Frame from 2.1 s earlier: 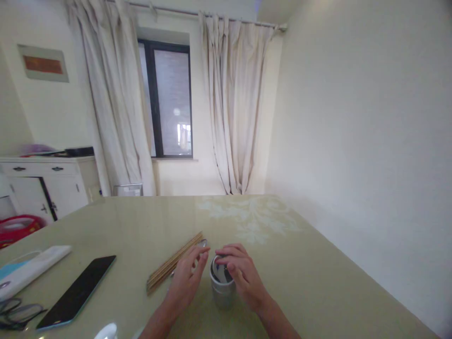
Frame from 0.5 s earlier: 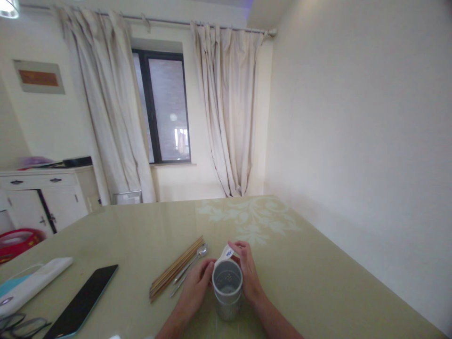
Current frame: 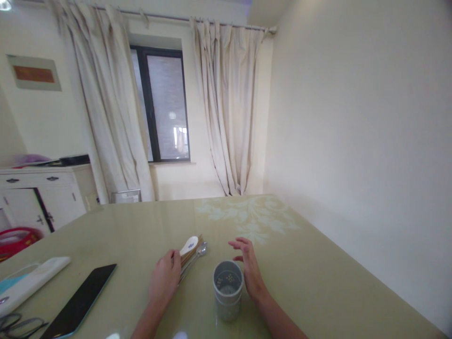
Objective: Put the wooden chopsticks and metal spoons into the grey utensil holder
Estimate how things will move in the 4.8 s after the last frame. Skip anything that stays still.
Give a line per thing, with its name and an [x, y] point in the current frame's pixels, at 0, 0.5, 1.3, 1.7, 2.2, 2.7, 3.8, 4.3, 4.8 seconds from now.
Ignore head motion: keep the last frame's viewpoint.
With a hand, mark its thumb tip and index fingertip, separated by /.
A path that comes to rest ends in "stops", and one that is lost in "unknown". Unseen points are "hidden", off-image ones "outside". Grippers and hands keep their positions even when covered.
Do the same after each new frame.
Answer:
white ceramic spoon: [186, 248] [189, 257] stops
wooden chopstick: hidden hidden hidden hidden hidden [185, 230] [228, 257] [224, 252] [224, 252]
wooden chopstick: hidden hidden hidden hidden hidden hidden hidden [224, 255] [236, 261]
left hand: [176, 252]/[180, 258] [177, 258]/[177, 266] [186, 260]/[184, 268] [186, 258]/[185, 266] [171, 259]/[173, 260] [174, 246]/[178, 244] [173, 260]/[174, 264] [199, 268]/[205, 262] [210, 276]/[218, 269]
right hand: [246, 244]/[231, 243] [241, 245]/[227, 247] [239, 248]/[225, 249] [239, 248]/[225, 250] [238, 248]/[224, 250] [243, 243]/[233, 239] [229, 250]/[229, 260] [227, 256]/[225, 253] [223, 268]/[219, 265]

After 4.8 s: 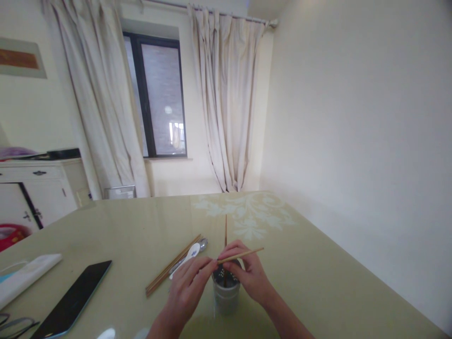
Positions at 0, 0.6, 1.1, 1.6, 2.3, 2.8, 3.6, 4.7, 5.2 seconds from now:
wooden chopstick: [237, 256] [248, 237] [228, 248] [228, 248] [228, 248] [228, 248] [228, 248] hidden hidden
wooden chopstick: hidden hidden [179, 247] [239, 249] [245, 239] [231, 244] [231, 244] hidden hidden
wooden chopstick: hidden hidden hidden hidden hidden [183, 256] [245, 266] [234, 247] [229, 244]
left hand: [209, 271]/[218, 264] [170, 256]/[171, 261] [169, 253]/[170, 258] [207, 271]/[219, 263] [175, 261]/[176, 260] [176, 259]/[178, 263] [214, 283]/[229, 269] [179, 262]/[179, 266] [176, 254]/[179, 255]
right hand: [223, 263]/[219, 261] [251, 232]/[247, 233] [235, 240]/[229, 256] [233, 254]/[227, 249] [249, 239]/[246, 243] [247, 259]/[237, 257] [233, 314]/[233, 264] [236, 253]/[238, 237] [236, 249]/[230, 245]

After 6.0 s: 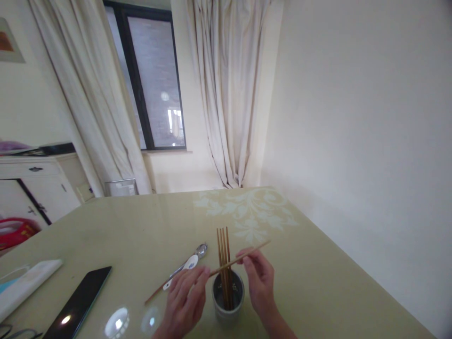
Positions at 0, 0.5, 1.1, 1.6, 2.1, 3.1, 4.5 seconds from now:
wooden chopstick: [168, 280] [173, 276] [176, 272] [179, 261] [175, 253] [250, 248] [230, 256]
left hand: [196, 284]/[207, 271] [180, 264]/[184, 264] [180, 264]/[183, 267] [178, 263]/[182, 265] [168, 260]/[177, 255] [188, 263]/[188, 260] [189, 257]/[187, 254]
right hand: [246, 255]/[241, 256] [247, 251]/[242, 250] [228, 261]/[225, 260] [227, 264]/[226, 269] [229, 264]/[226, 270] [260, 243]/[258, 238] [229, 258]/[228, 254]

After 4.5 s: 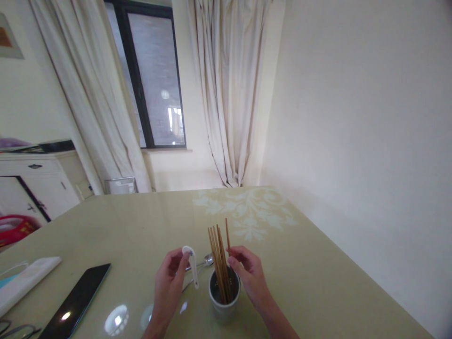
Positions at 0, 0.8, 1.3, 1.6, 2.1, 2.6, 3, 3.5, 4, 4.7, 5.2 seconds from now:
white ceramic spoon: [192, 263] [181, 257] [176, 260] [176, 260] [176, 260] [176, 260] [176, 260] [176, 260] [176, 260] [183, 253] [219, 276]
metal spoon: [189, 283] [189, 283] [189, 283] [201, 267] [201, 262] [215, 284] [241, 274] [229, 265] stops
metal spoon: [200, 264] [200, 264] [200, 264] [200, 264] [200, 264] [200, 264] [206, 261] [199, 246] [225, 268] [213, 264] [213, 264]
left hand: [188, 255]/[186, 253] [178, 253]/[181, 253] [189, 262]/[191, 266] [198, 270]/[199, 276] [199, 263]/[198, 270] [206, 290]/[213, 277] [198, 267]/[202, 262] [195, 256]/[196, 257] [191, 268]/[198, 256] [183, 257]/[183, 255] [207, 288]/[209, 271]
right hand: [229, 257]/[227, 252] [227, 258]/[224, 260] [231, 254]/[224, 258] [232, 253]/[225, 256] [237, 250]/[230, 252] [232, 270]/[226, 269] [257, 243]/[254, 244] [239, 255]/[241, 249] [242, 262]/[234, 261] [225, 263]/[218, 261] [224, 276]/[214, 273]

